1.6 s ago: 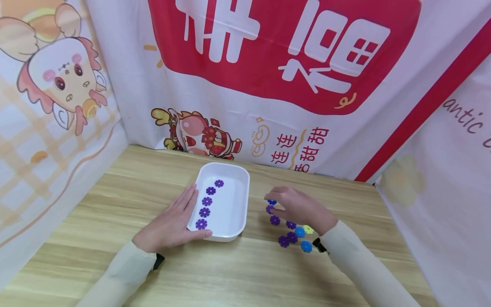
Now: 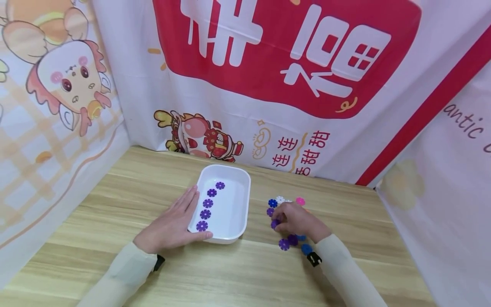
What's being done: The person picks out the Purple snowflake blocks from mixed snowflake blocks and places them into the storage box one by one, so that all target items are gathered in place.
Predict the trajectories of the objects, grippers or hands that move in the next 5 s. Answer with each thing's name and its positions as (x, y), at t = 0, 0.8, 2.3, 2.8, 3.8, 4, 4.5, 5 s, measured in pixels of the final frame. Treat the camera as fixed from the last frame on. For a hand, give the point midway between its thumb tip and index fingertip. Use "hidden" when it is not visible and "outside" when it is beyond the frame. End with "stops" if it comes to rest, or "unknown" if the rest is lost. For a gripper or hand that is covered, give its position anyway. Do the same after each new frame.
purple snowflake block: (275, 223) (276, 225) (245, 189) (228, 186) (224, 193) stops
right hand: (269, 225) (273, 221) (242, 186) (225, 182) (225, 189) (225, 188) (225, 187) (230, 182)

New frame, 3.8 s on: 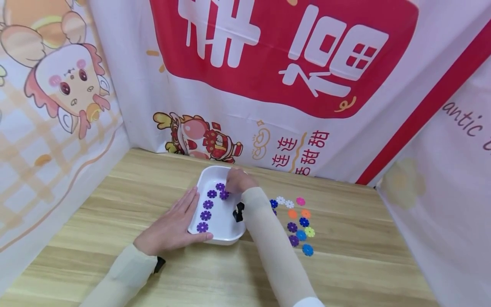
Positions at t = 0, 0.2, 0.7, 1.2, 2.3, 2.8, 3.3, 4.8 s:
right hand: (225, 190) (225, 189) (225, 188) (229, 183) (281, 243) (281, 245) (281, 244) (276, 238)

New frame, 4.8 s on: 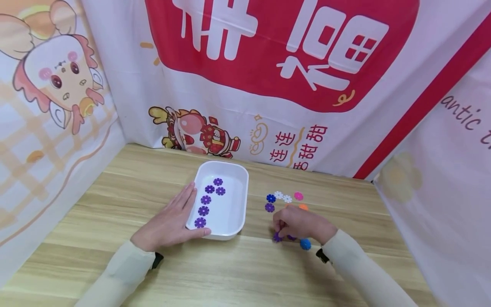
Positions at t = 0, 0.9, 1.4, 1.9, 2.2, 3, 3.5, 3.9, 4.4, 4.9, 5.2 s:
purple snowflake block: (278, 237) (261, 195) (238, 189) (225, 195) (222, 199) (219, 200) stops
right hand: (274, 233) (256, 194) (233, 187) (221, 192) (219, 196) (214, 196) (217, 192) (239, 188) (273, 217) (287, 233) (287, 236)

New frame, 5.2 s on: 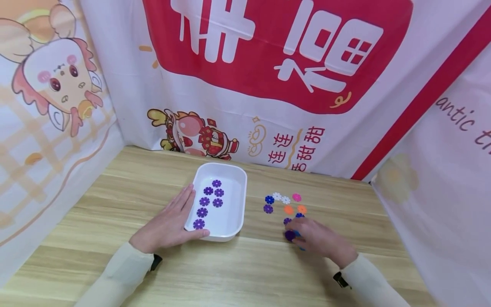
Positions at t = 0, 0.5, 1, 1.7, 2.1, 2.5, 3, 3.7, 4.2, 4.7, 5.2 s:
purple snowflake block: (290, 235) (291, 236) (291, 236) (286, 226) (272, 217) (257, 204) (230, 207) (215, 213) stops
right hand: (286, 237) (285, 238) (285, 238) (280, 224) (265, 214) (250, 203) (224, 203) (211, 208) (210, 209) (213, 206) (240, 202)

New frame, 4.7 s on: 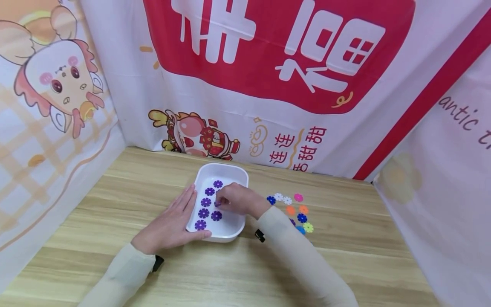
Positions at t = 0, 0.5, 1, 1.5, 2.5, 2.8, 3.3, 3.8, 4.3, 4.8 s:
purple snowflake block: (292, 223) (292, 223) (292, 223) (292, 223) (290, 222) (288, 221) (272, 208) (244, 198) (219, 219) (217, 228)
right hand: (214, 206) (242, 202) (280, 214) (285, 222) (283, 224) (284, 221) (270, 207) (240, 196) (213, 214) (211, 223)

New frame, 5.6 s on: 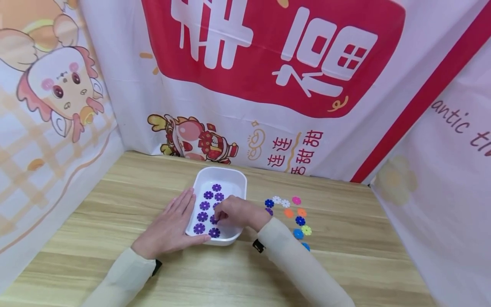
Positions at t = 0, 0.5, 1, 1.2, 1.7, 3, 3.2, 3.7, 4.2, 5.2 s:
purple snowflake block: (269, 211) (269, 211) (269, 211) (269, 211) (268, 213) (268, 202) (265, 194) (246, 193) (231, 207) (227, 226)
right hand: (214, 221) (242, 194) (262, 202) (262, 209) (260, 214) (264, 199) (259, 192) (241, 190) (226, 204) (219, 221)

